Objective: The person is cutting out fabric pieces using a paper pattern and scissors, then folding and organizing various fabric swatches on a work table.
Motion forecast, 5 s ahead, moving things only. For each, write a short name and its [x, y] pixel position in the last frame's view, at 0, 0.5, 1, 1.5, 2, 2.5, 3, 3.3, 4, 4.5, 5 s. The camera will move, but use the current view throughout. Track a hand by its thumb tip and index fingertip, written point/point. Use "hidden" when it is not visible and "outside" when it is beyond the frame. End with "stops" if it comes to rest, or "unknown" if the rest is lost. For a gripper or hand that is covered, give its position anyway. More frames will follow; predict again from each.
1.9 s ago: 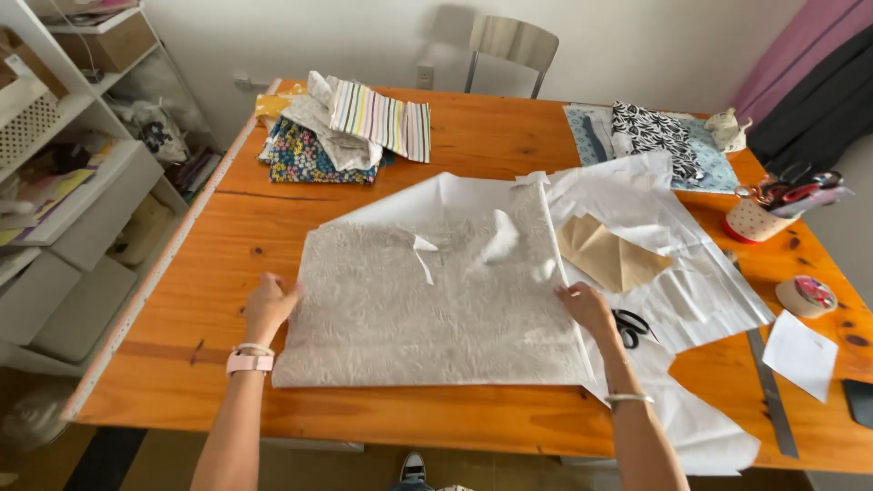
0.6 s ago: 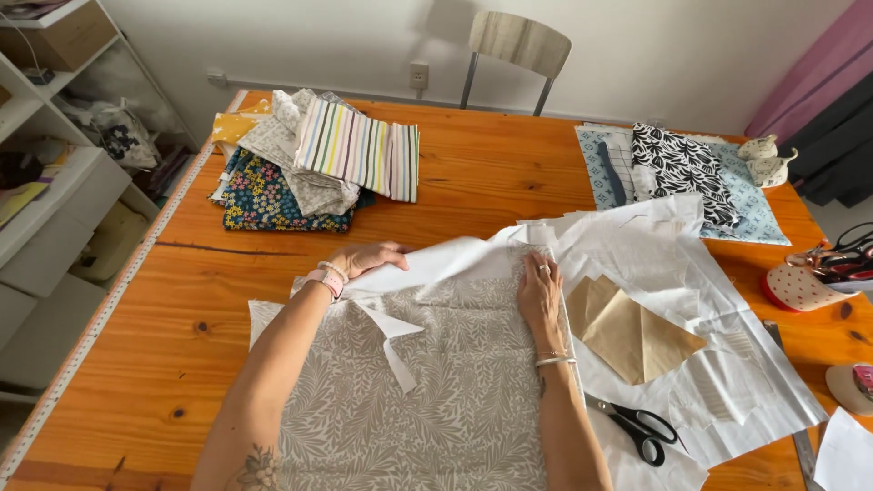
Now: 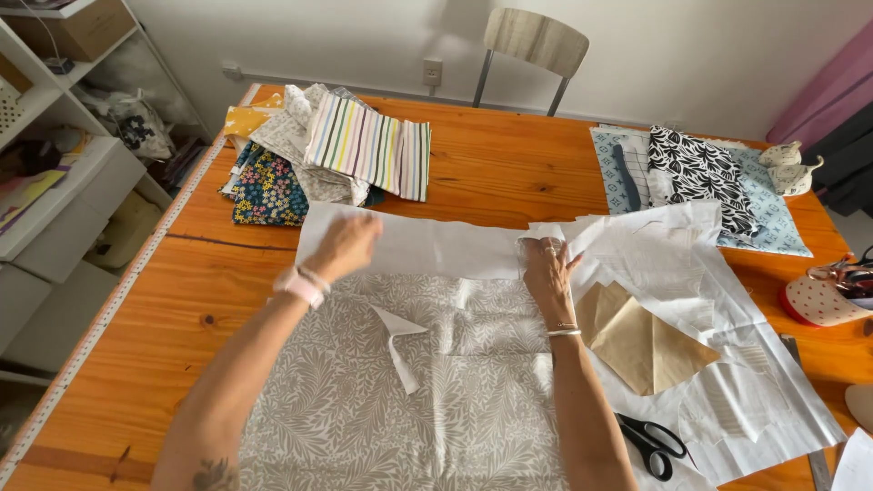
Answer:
beige leaf-print fabric: [409, 375] [425, 369] [425, 364] [435, 413] [430, 397] [422, 404] [375, 403] [364, 413] [369, 413] [383, 373] [367, 372]
left hand: [368, 244]/[369, 238] [366, 237]/[330, 211] [292, 253]/[288, 242] [297, 358]/[315, 337] [385, 342]/[362, 306] [509, 392]/[497, 346] outside/[524, 456] outside [400, 436]/[406, 391] [352, 396]/[355, 362] [375, 378]/[360, 339]
right hand: [534, 271]/[527, 240] [548, 241]/[566, 219] [607, 281]/[615, 271] [603, 393]/[584, 376] [559, 329]/[566, 304] [560, 370]/[585, 349] [407, 382]/[418, 359] [425, 344]/[418, 315] [474, 418]/[500, 370] [361, 368]/[351, 328] [373, 365]/[392, 325]

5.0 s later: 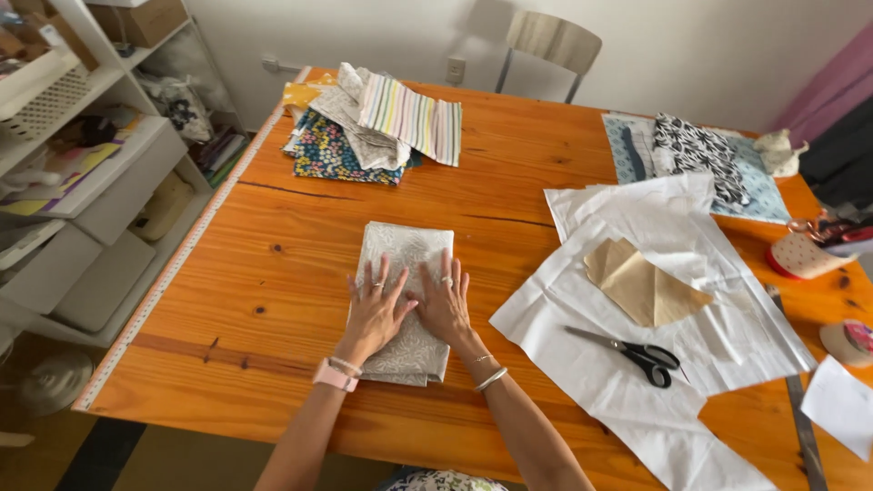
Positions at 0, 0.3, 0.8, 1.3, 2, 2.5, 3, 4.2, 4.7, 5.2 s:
beige leaf-print fabric: [404, 300] [420, 295] [676, 362] outside outside outside hidden hidden hidden hidden
stack of white fabric pieces: [648, 300] [648, 300] [648, 300] [648, 300] [648, 300] [530, 315] [520, 316] [564, 302] [511, 297] [511, 291]
brown paper pattern: [644, 284] [644, 284] [644, 284] [644, 284] [644, 284] [522, 299] [523, 312] [536, 290] [465, 312] [469, 301]
black-handled scissors: [632, 352] [632, 352] [632, 352] [632, 352] [632, 352] [598, 351] [603, 349] [764, 393] stops
left hand: [412, 303]/[399, 270] [426, 295]/[407, 267] [549, 326]/[552, 307] outside [612, 321]/[597, 286] [562, 403]/[520, 368] [501, 308]/[471, 277] [483, 270]/[476, 267] [415, 298]/[405, 299] [417, 296]/[405, 300]
right hand: [411, 291]/[427, 260] [439, 296]/[457, 268] [704, 395]/[747, 372] outside [686, 379]/[698, 361] [590, 302]/[583, 292] [579, 314]/[594, 292] [698, 272]/[696, 246] [571, 239]/[570, 208] [577, 218]/[561, 202]

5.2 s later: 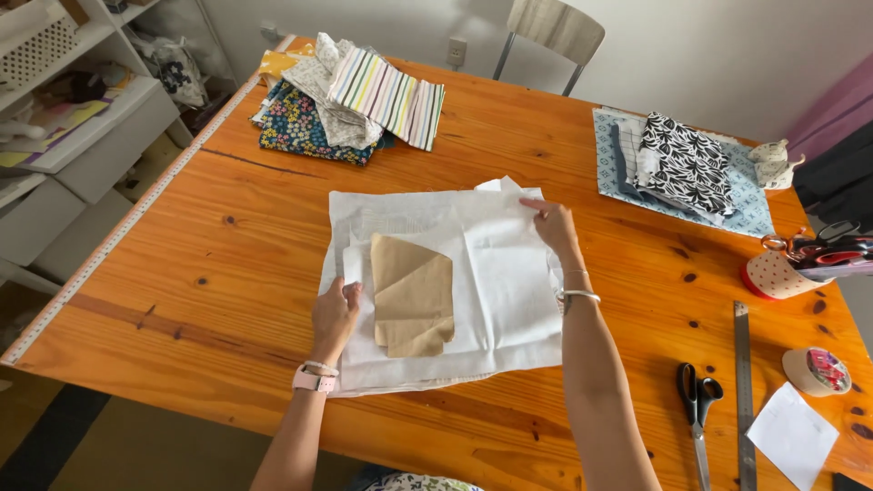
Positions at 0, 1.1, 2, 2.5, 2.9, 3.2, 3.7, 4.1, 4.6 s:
stack of white fabric pieces: [453, 289] [443, 284] [468, 282] [481, 262] [478, 276] [472, 277] [474, 279] [488, 287] [488, 287]
brown paper pattern: [412, 295] [396, 293] [416, 266] [434, 246] [437, 265] stops
left hand: [359, 285]/[349, 288] [361, 284]/[336, 271] [368, 242]/[355, 236] [387, 223]/[373, 221] [381, 242]/[374, 240] [482, 321]/[483, 282] [494, 345]/[504, 299] [519, 343]/[526, 302] [553, 360]/[559, 318]
right hand: [535, 218]/[521, 201] [526, 286]/[544, 266] [560, 298]/[561, 270] [562, 270]/[570, 241] [571, 287]/[583, 256] [588, 228]/[592, 233] [608, 190]/[638, 167] [526, 264]/[526, 242] [588, 309]/[603, 290]

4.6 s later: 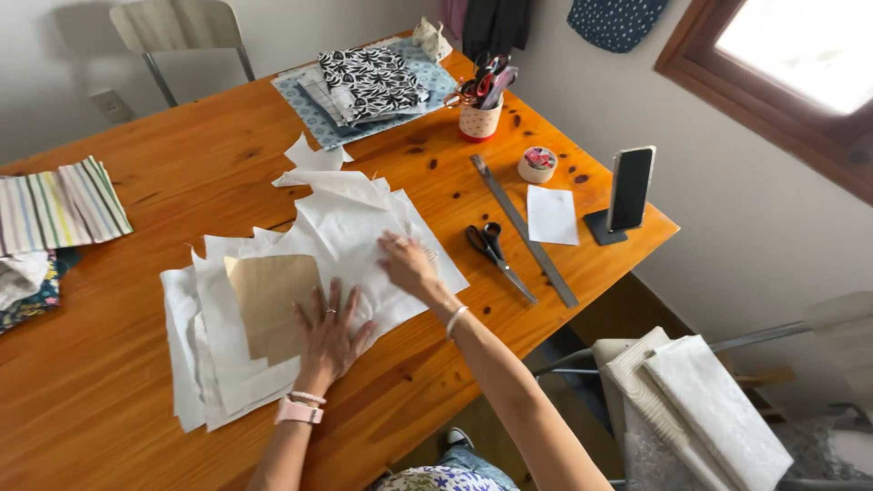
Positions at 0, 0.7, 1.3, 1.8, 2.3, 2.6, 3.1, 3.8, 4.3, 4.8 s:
smartphone on a stand: [630, 190] [655, 186] [645, 187] stops
left hand: [375, 322]/[356, 286] [399, 324]/[381, 289] [396, 319]/[376, 286] stops
right hand: [379, 257]/[375, 234] [620, 200]/[669, 188] [628, 236]/[642, 213] [647, 245]/[635, 218] [642, 243]/[635, 212] [644, 244]/[641, 213] [641, 243]/[634, 215] [654, 240]/[647, 216] [665, 239]/[658, 215] [659, 236]/[654, 209]

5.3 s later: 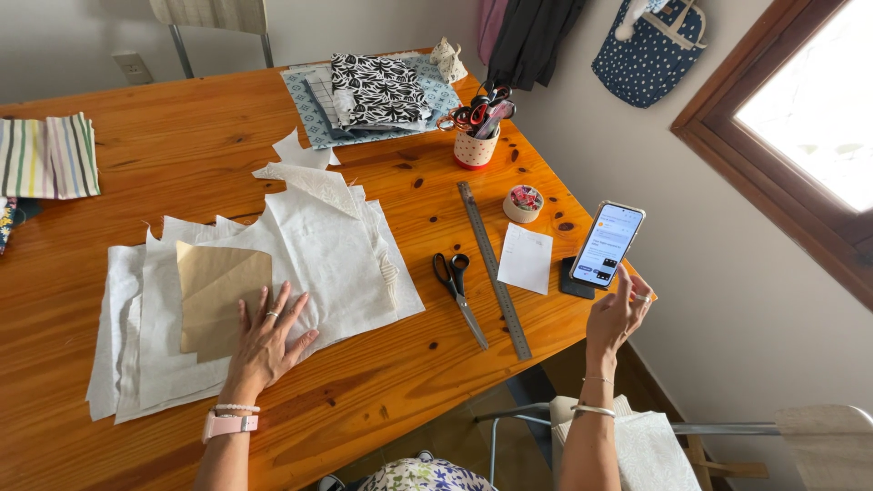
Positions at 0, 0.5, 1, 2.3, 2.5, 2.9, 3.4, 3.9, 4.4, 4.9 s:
left hand: [317, 333]/[307, 294] [320, 335]/[311, 296] [321, 345]/[312, 308] [298, 309]/[263, 277] [299, 309]/[265, 281] [301, 310]/[266, 282] [283, 305]/[264, 294] [298, 308]/[279, 320] [319, 277]/[287, 260] [331, 282]/[296, 263]
right hand: [621, 296]/[620, 266] [449, 276]/[435, 252] [291, 307]/[291, 279] [335, 295]/[335, 267] [337, 297]/[336, 268] [338, 298]/[337, 268] [330, 291]/[336, 261] [333, 283]/[341, 266] [315, 324]/[312, 284] [322, 296]/[313, 283]

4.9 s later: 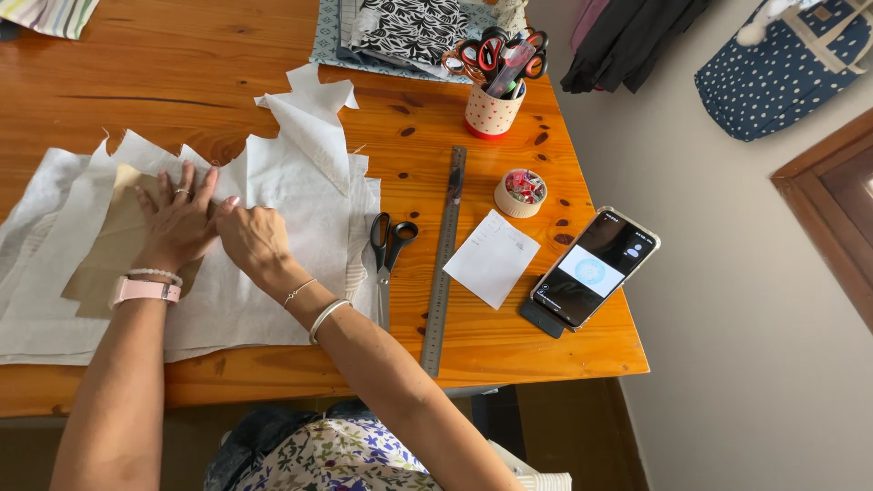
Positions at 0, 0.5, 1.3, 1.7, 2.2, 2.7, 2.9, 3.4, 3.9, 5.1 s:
stack of white fabric pieces: [205, 252] [205, 252] [205, 252] [205, 252] [205, 252] [205, 252] [205, 252] [285, 168] [245, 155] [245, 155]
brown paper pattern: [134, 243] [134, 243] [134, 243] [134, 243] [134, 243] [134, 243] [134, 243] [236, 164] [211, 152] [211, 152]
multicolor striped fabric: [48, 16] [48, 16] [48, 16] [48, 16] [48, 16] outside outside outside outside outside
left hand: [234, 199]/[215, 166] [232, 201]/[216, 171] [207, 223]/[184, 178] [103, 184]/[88, 150] outside outside outside outside outside outside
right hand: [232, 216]/[232, 199] [233, 212]/[239, 204] [259, 197]/[286, 168] [189, 160]/[220, 135] [181, 136]/[203, 109] [178, 137]/[196, 104] [187, 150]/[200, 115] [251, 160]/[259, 128] [115, 197]/[100, 160] [62, 232]/[76, 215]

